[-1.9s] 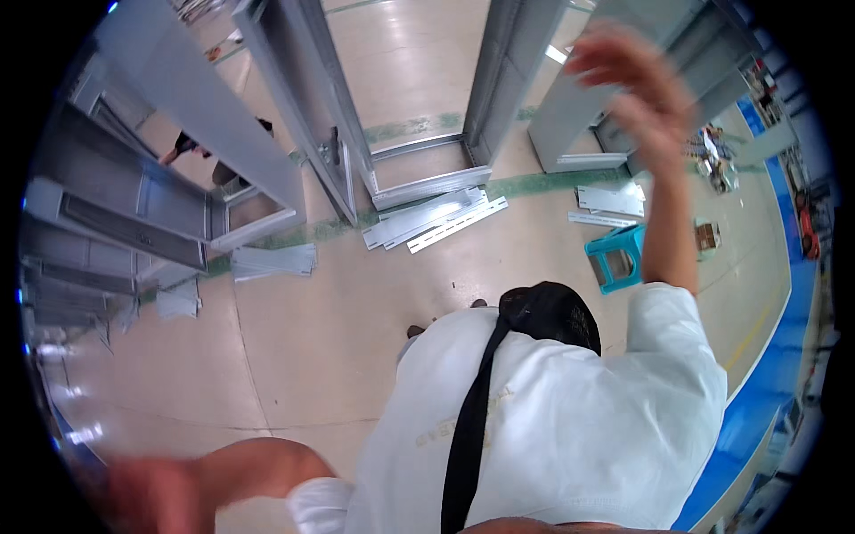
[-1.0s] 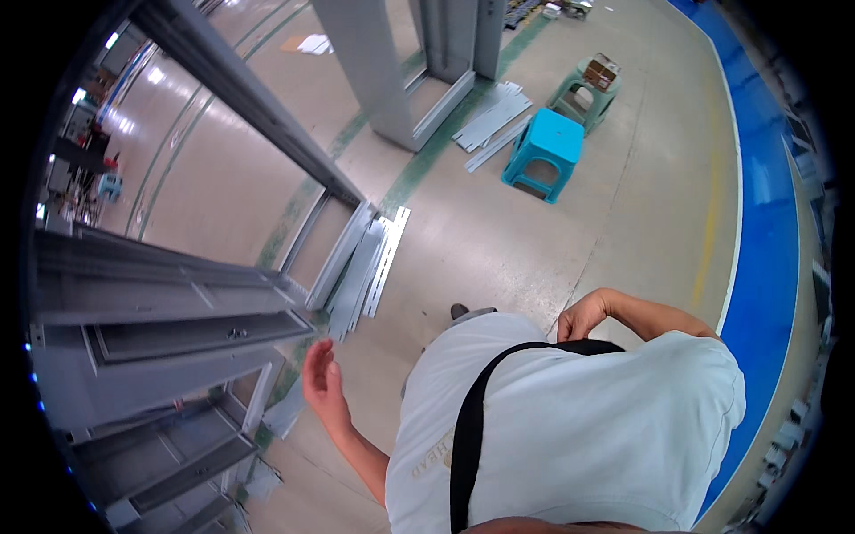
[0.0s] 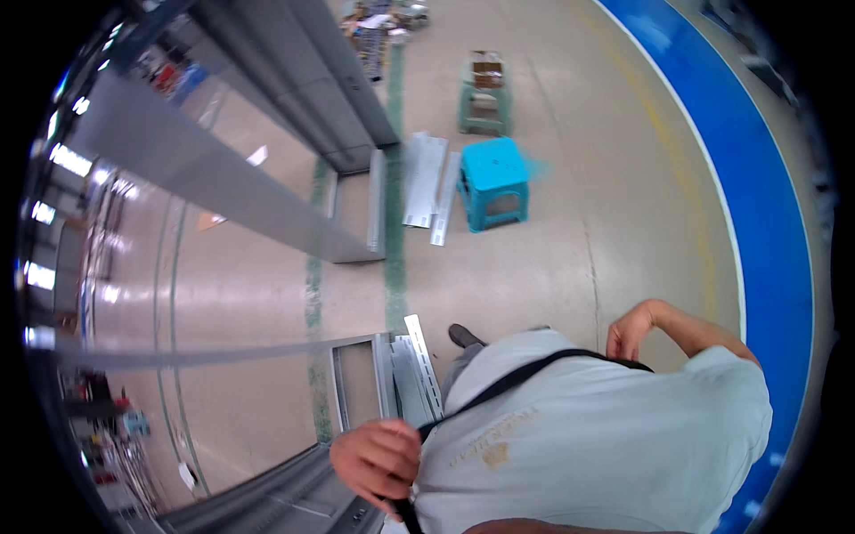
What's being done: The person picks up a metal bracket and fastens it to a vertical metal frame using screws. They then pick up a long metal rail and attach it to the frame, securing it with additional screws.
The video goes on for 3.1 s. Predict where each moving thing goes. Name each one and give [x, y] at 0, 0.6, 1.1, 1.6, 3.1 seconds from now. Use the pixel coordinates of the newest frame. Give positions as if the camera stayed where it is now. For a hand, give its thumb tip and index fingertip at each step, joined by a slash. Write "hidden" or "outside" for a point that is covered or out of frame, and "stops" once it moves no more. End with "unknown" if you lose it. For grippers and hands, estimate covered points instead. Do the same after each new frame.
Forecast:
left hand: [399, 505]/[405, 487] [438, 297]/[448, 305] [505, 142]/[508, 137] [467, 102]/[472, 130] [140, 129]/[125, 146]
right hand: [624, 369]/[618, 373] [558, 301]/[554, 299] [523, 222]/[524, 223] [482, 192]/[482, 190] [537, 196]/[539, 200]

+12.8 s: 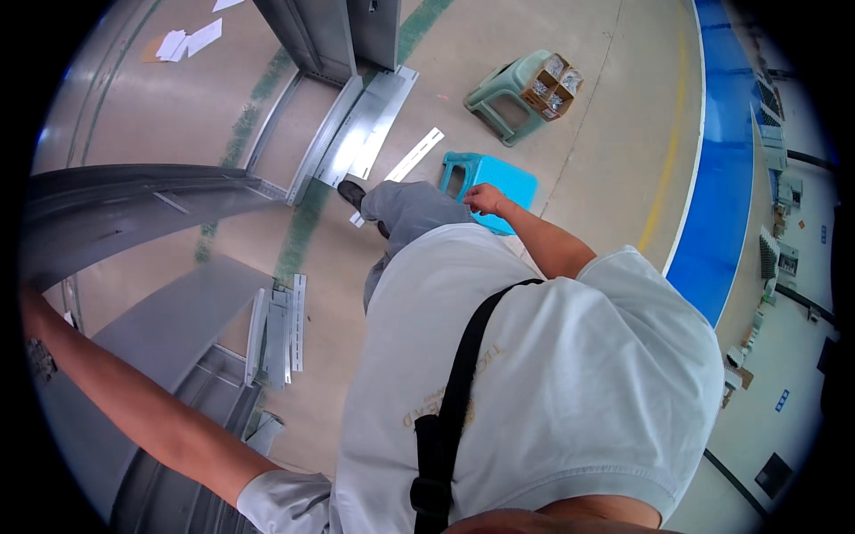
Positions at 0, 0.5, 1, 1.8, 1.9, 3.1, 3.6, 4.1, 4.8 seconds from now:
right hand: [463, 201]/[466, 203] [471, 207]/[471, 206] [496, 190]/[495, 193] [503, 162]/[504, 168] [502, 161]/[502, 164] [486, 189]/[488, 193] [511, 244]/[512, 249] [471, 193]/[479, 197] [417, 184]/[422, 186]

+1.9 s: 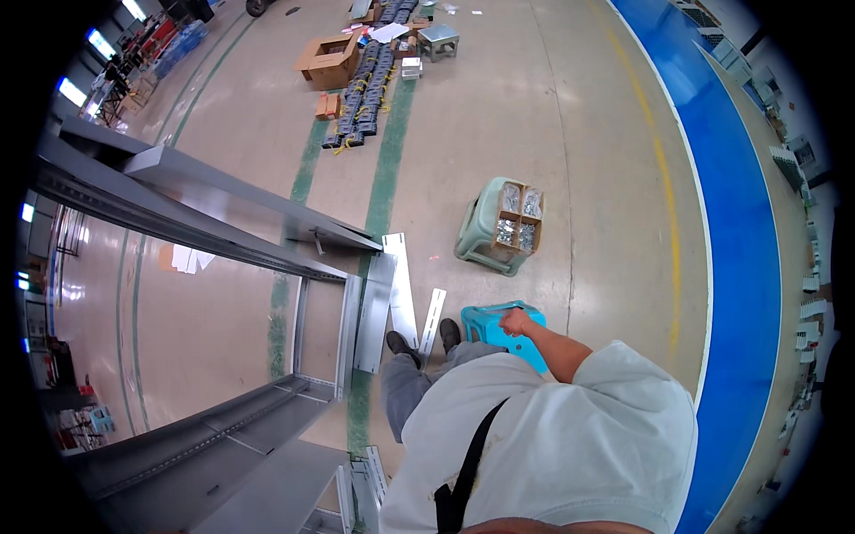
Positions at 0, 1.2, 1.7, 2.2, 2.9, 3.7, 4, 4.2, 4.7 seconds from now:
long slotted metal rail: [432, 322] [432, 322] [432, 322] [432, 322] [432, 322] [432, 322] [433, 345] [433, 342] [421, 331]
right hand: [499, 327]/[502, 328] [491, 366]/[495, 367] [530, 400]/[533, 402] [478, 375]/[489, 371] [442, 357]/[448, 356] [447, 326]/[453, 325] [440, 325]/[444, 323] [440, 322]/[443, 319] [429, 324]/[431, 320]

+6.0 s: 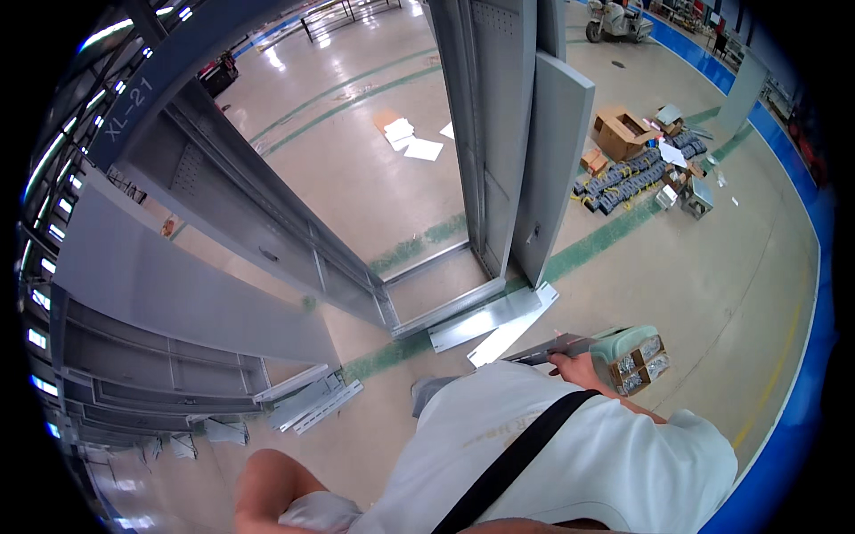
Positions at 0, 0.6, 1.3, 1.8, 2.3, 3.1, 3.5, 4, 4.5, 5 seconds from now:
long slotted metal rail: [541, 352] [503, 315] [432, 278] [403, 315] [379, 354] [397, 372] [389, 365] [399, 361] stops
left hand: outside [340, 458]/[372, 444] [401, 342]/[411, 295] [396, 362]/[389, 356] [390, 383]/[390, 389] [403, 404]/[395, 402] [397, 398]/[389, 399] [398, 394]/[391, 395] stops
right hand: [551, 357]/[549, 348] [523, 318]/[516, 314] [441, 287]/[429, 284] [548, 347]/[543, 359] [557, 335]/[547, 348] [506, 300]/[493, 321] [514, 290]/[502, 309] [531, 286]/[516, 301] [540, 286]/[522, 300] [529, 291]/[516, 307]

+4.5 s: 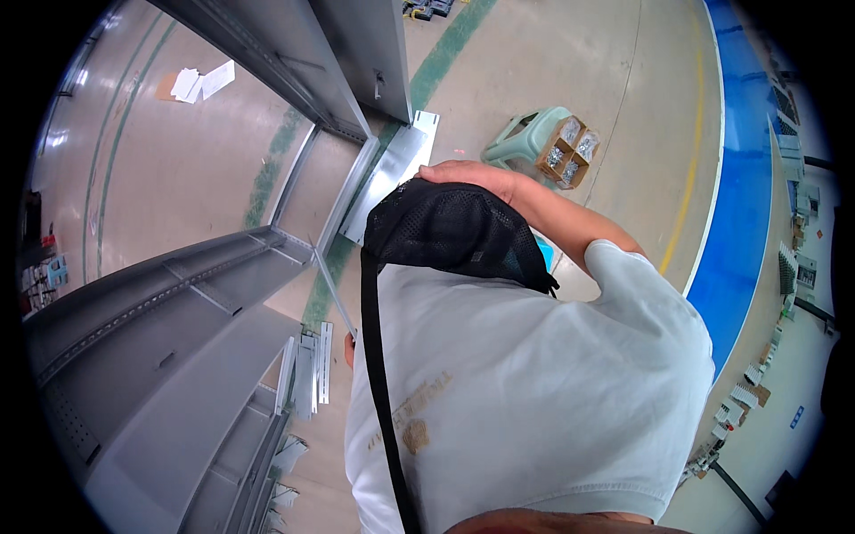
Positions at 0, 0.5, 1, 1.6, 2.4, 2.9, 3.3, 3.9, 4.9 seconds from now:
long slotted metal rail: [337, 296] [334, 296] [336, 297] [322, 275] [306, 211] [322, 154] [156, 164] [61, 168] [45, 189]
left hand: [361, 328]/[354, 331] [362, 330]/[355, 332] [364, 331]/[356, 333] [352, 316]/[340, 318] [326, 236]/[278, 222] [317, 226]/[270, 218] [121, 275]/[130, 236] [66, 291]/[69, 249] [34, 235]/[46, 209]
right hand: [423, 168]/[411, 195] [414, 180]/[411, 208] [416, 189]/[413, 219] [451, 239]/[448, 242] [358, 214]/[326, 180] [361, 105]/[334, 90] [176, 128]/[145, 100] unknown

